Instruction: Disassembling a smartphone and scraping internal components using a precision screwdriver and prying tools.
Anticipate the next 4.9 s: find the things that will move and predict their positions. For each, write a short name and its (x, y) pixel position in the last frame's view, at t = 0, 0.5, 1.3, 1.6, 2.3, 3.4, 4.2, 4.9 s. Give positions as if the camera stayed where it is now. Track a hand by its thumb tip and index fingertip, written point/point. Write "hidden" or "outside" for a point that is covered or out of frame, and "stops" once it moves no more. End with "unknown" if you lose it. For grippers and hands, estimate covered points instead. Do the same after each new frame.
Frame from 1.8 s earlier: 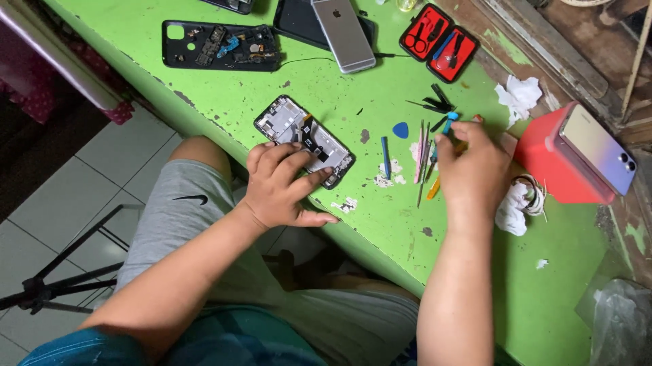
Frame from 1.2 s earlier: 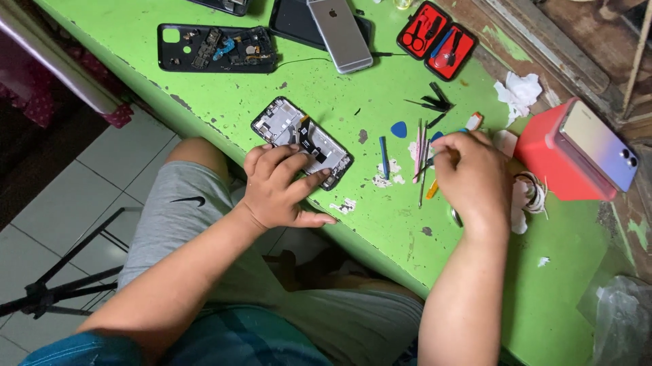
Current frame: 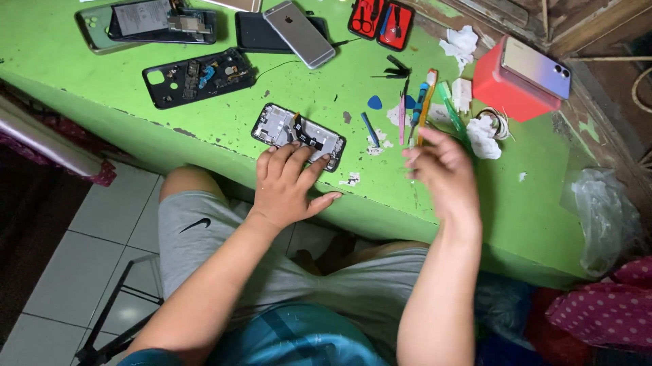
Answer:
thin metal prying tool: (413, 161) (382, 173) (365, 177) (365, 175) (366, 176) (369, 175) (368, 176) (364, 178)
right hand: (418, 154)/(421, 132) (368, 171)/(373, 168) (358, 171)/(357, 171) (358, 170)/(358, 170) (357, 169)/(358, 169) (358, 169)/(360, 171) (358, 170)/(361, 171) (354, 171)/(356, 174)

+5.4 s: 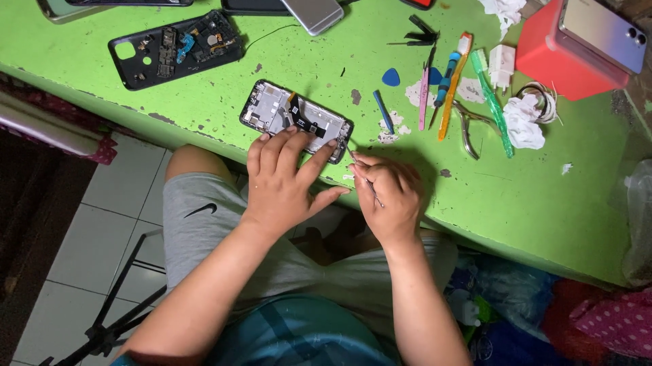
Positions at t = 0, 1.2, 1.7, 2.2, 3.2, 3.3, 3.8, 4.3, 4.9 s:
thin metal prying tool: (365, 177) (365, 178) (360, 178) (364, 177) (376, 169) (378, 168) (396, 137) (391, 141) (388, 142)
right hand: (353, 163)/(356, 171) (354, 161)/(358, 169) (349, 165)/(356, 170) (352, 162)/(356, 170) (366, 161)/(367, 161) (365, 160)/(367, 161) (370, 142)/(368, 136) (368, 142)/(369, 141) (363, 142)/(367, 142)

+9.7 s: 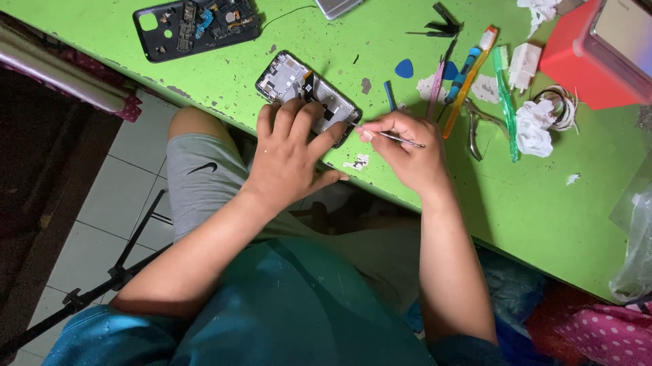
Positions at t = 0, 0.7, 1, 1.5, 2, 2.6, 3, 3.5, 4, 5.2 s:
thin metal prying tool: (388, 135) (389, 135) (390, 136) (389, 136) (401, 135) (469, 179) (448, 173) (420, 165) (365, 183) (400, 127)
pink tweezers: (435, 88) (435, 88) (435, 88) (435, 88) (435, 88) (435, 88) (440, 83) (400, 126) (338, 157) (324, 103)
left hand: (342, 179)/(339, 125) (343, 178)/(339, 126) (341, 179)/(343, 123) (344, 176)/(346, 122) (342, 167)/(321, 115) (290, 131)/(307, 53) (297, 141)/(307, 61) (299, 151)/(298, 115) (343, 160)/(349, 156) (331, 109)/(326, 114)
right hand: (368, 137)/(362, 128) (366, 136)/(362, 127) (367, 136)/(363, 126) (371, 134)/(367, 128) (382, 131)/(377, 118) (466, 172)/(457, 152) (432, 97)/(447, 84) (397, 139)/(403, 129) (347, 166)/(351, 166) (381, 121)/(375, 111)

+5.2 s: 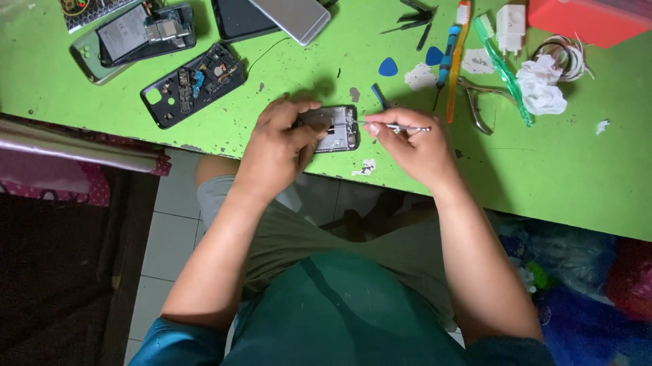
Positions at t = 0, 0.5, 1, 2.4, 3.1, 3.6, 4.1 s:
left hand: (324, 128)/(320, 133) (323, 129)/(324, 128) (324, 127)/(322, 126) (324, 127)/(321, 127) (321, 131)/(322, 129) (325, 131)/(321, 121) (325, 130)/(325, 116)

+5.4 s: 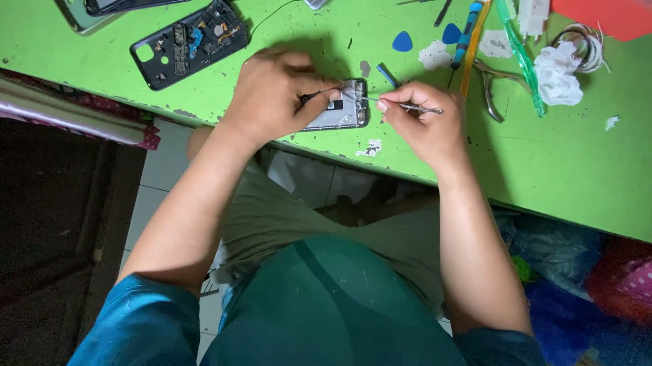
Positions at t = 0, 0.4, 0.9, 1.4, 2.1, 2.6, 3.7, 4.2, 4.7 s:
left hand: (337, 92)/(340, 87) (330, 82)/(324, 86) (339, 93)/(329, 92) stops

